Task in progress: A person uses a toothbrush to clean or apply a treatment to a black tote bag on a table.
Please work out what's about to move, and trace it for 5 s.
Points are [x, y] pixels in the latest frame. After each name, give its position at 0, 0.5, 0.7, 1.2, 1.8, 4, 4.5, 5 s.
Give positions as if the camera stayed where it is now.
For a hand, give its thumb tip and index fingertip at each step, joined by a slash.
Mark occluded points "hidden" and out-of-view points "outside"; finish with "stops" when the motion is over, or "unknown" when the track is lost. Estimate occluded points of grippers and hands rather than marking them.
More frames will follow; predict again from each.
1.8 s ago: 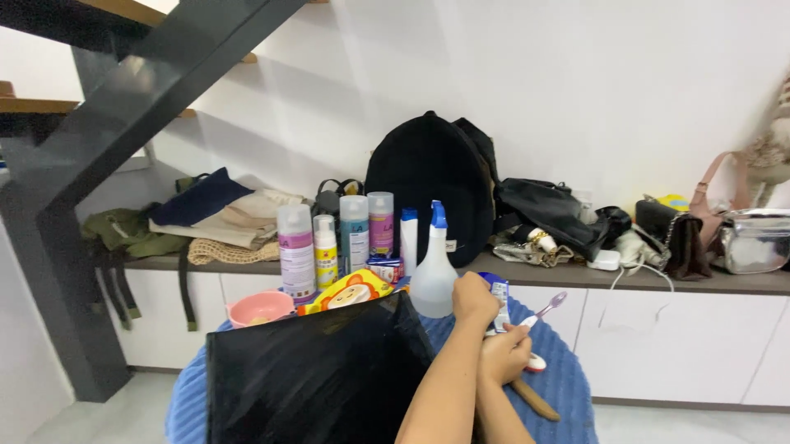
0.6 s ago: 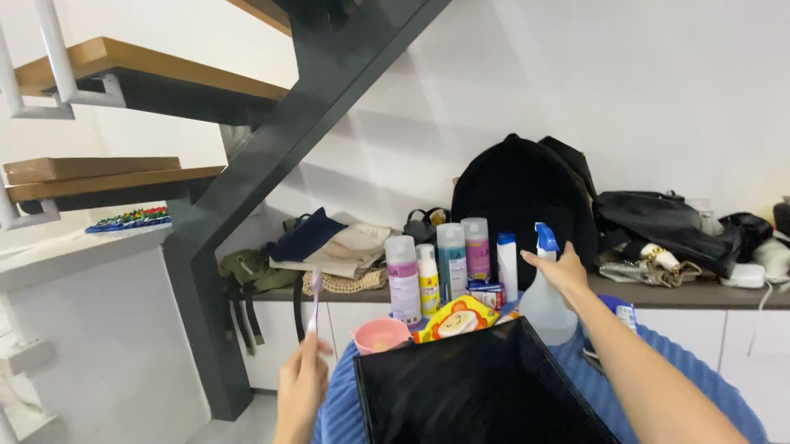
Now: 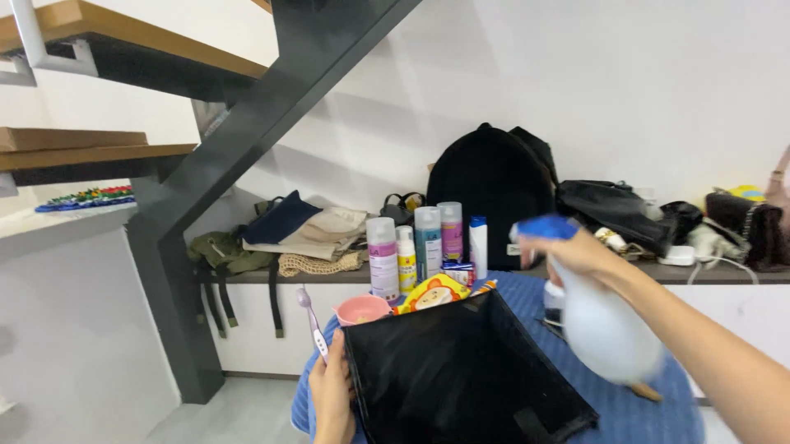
purple and white toothbrush: [316, 331] [319, 340] [319, 343] [321, 339] [309, 344] outside outside outside
translucent spray bottle with blue nozzle: [595, 308] [724, 436] outside [581, 292] [527, 280] [511, 292] stops
black tote bag: [457, 374] [460, 391] [458, 390] [459, 381] stops
left hand: [339, 332]/[336, 365] [346, 340]/[346, 373] [346, 341]/[353, 366] [348, 343]/[354, 367] [324, 356]/[329, 358] outside outside outside
right hand: [516, 241]/[522, 257] [561, 331]/[593, 362] [593, 358]/[629, 392] [572, 211]/[567, 228] [513, 240]/[542, 226] unknown

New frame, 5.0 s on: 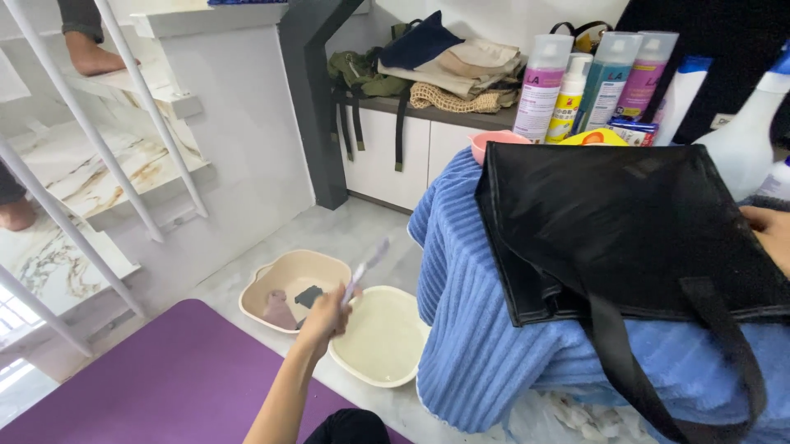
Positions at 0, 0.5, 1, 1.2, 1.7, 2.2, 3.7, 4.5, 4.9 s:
purple and white toothbrush: [357, 277] [595, 144] [780, 169] [749, 194] [671, 201] [744, 204] [784, 310] [753, 257] [783, 255]
black tote bag: [620, 228] [620, 228] [620, 228] [609, 240] [599, 242] stops
left hand: [339, 280]/[361, 295] [576, 153]/[568, 151] [590, 149]/[578, 142] [519, 158]/[496, 153] [510, 165]/[493, 171] [499, 169]/[499, 198] [500, 167]/[480, 200] stops
right hand: [723, 219]/[717, 213] [758, 167]/[723, 169] [762, 182]/[733, 188] [756, 212]/[752, 194] [693, 230]/[674, 214] [713, 231]/[709, 232] outside/[761, 298] [781, 290]/[749, 256] [782, 285]/[745, 264]

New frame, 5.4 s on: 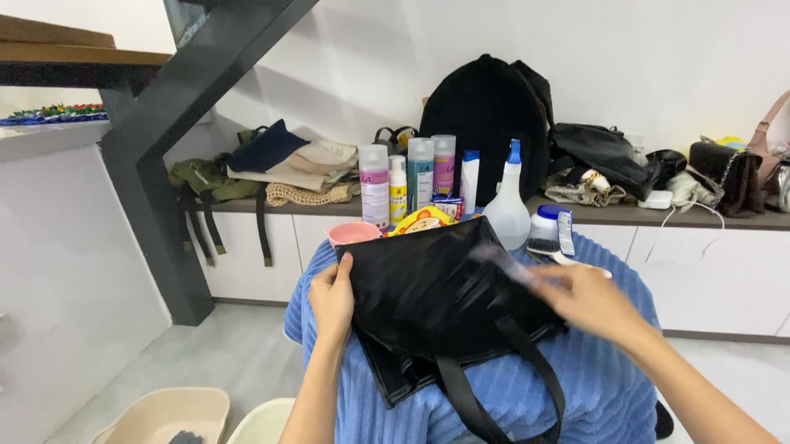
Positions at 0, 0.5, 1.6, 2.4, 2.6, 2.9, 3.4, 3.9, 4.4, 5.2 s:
purple and white toothbrush: [521, 274] [507, 294] [502, 314] [537, 258] [505, 293] [504, 299] [516, 296] [533, 258] [499, 303] [521, 278]
left hand: [345, 263]/[354, 284] [348, 257]/[335, 290] [347, 258]/[335, 291] [348, 260]/[343, 289] [347, 257]/[337, 290] [348, 258]/[336, 291] [348, 258]/[336, 290] [348, 258]/[337, 290] [347, 262]/[350, 287] [347, 264]/[356, 284]
right hand: [535, 296]/[522, 289] [531, 296]/[513, 293] [528, 318]/[514, 311] [535, 281]/[529, 271] [526, 298]/[512, 286] [533, 305]/[509, 289] [542, 310]/[518, 295] [537, 278]/[530, 274] [523, 306]/[510, 293] [528, 299]/[520, 294]

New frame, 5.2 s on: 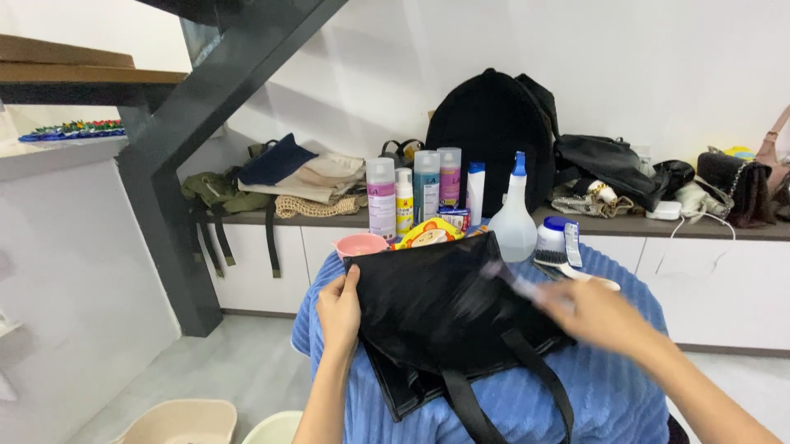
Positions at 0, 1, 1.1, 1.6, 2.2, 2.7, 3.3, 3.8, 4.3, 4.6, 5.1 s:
purple and white toothbrush: [525, 289] [506, 302] [490, 314] [525, 273] [522, 267] [483, 308] [501, 275] [475, 279] [494, 203] [469, 209] [499, 210]
right hand: [532, 310]/[524, 305] [522, 318]/[512, 308] [514, 320]/[503, 310] [527, 287]/[520, 284] [529, 286]/[521, 278] [505, 314]/[497, 307] [508, 293]/[507, 293] [492, 289]/[485, 279] [502, 222]/[498, 224] [478, 222]/[477, 234] [509, 228]/[501, 230]

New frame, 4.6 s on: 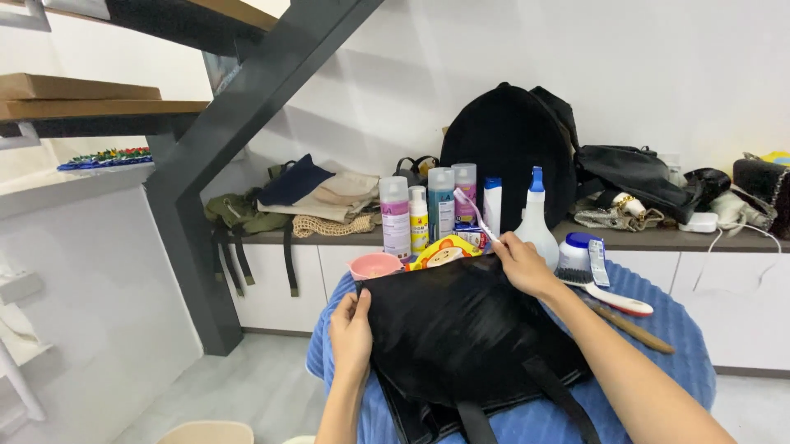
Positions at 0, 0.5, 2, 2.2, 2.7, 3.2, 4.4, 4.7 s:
purple and white toothbrush: [484, 227] [515, 228] [516, 283] [470, 313] [525, 286] [479, 308] [492, 321] [530, 274]
left hand: [363, 292]/[358, 318] [362, 292]/[361, 317] [359, 298]/[370, 306] [358, 295]/[364, 311] [358, 294]/[358, 320] [358, 297]/[367, 304] stops
right hand: [494, 240]/[493, 252] [526, 247]/[518, 248] [521, 313]/[515, 295] [494, 329]/[479, 310] [524, 310]/[512, 293] [506, 330]/[492, 316] [509, 345]/[496, 328] [533, 291]/[531, 273]

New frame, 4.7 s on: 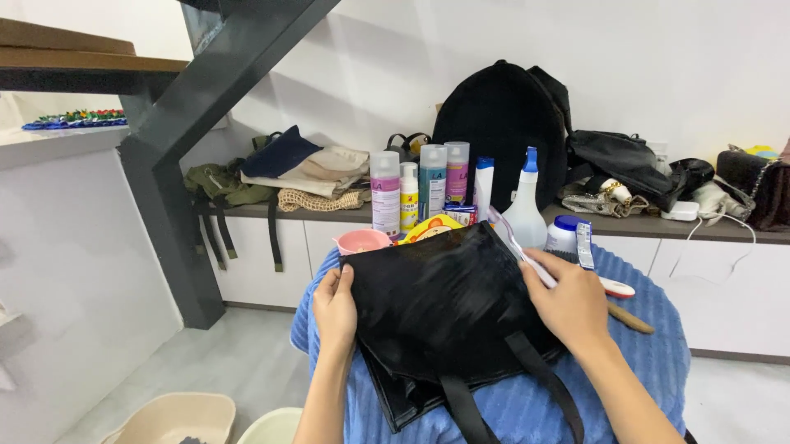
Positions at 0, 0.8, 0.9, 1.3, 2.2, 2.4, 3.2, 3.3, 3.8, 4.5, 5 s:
purple and white toothbrush: [521, 252] [507, 226] [501, 219] [505, 209] [492, 260] [484, 259] [495, 260] [447, 287] [476, 269] [446, 294] [513, 268]
left hand: [345, 273]/[356, 284] [337, 267]/[336, 291] [338, 268]/[336, 292] [335, 268]/[339, 290] [335, 270]/[344, 285] [335, 271]/[343, 285] [336, 274]/[344, 287] [336, 270]/[340, 291] [337, 270]/[335, 297] [334, 274]/[342, 287] [335, 274]/[343, 287]
right hand: [523, 268]/[522, 251] [506, 235]/[506, 240] [493, 229]/[509, 246] [495, 233]/[503, 241] [493, 277]/[495, 280] [491, 275]/[489, 272] [495, 281]/[493, 271] [467, 303]/[458, 289] [486, 286]/[482, 275] [468, 300]/[463, 296] [514, 292]/[510, 287]

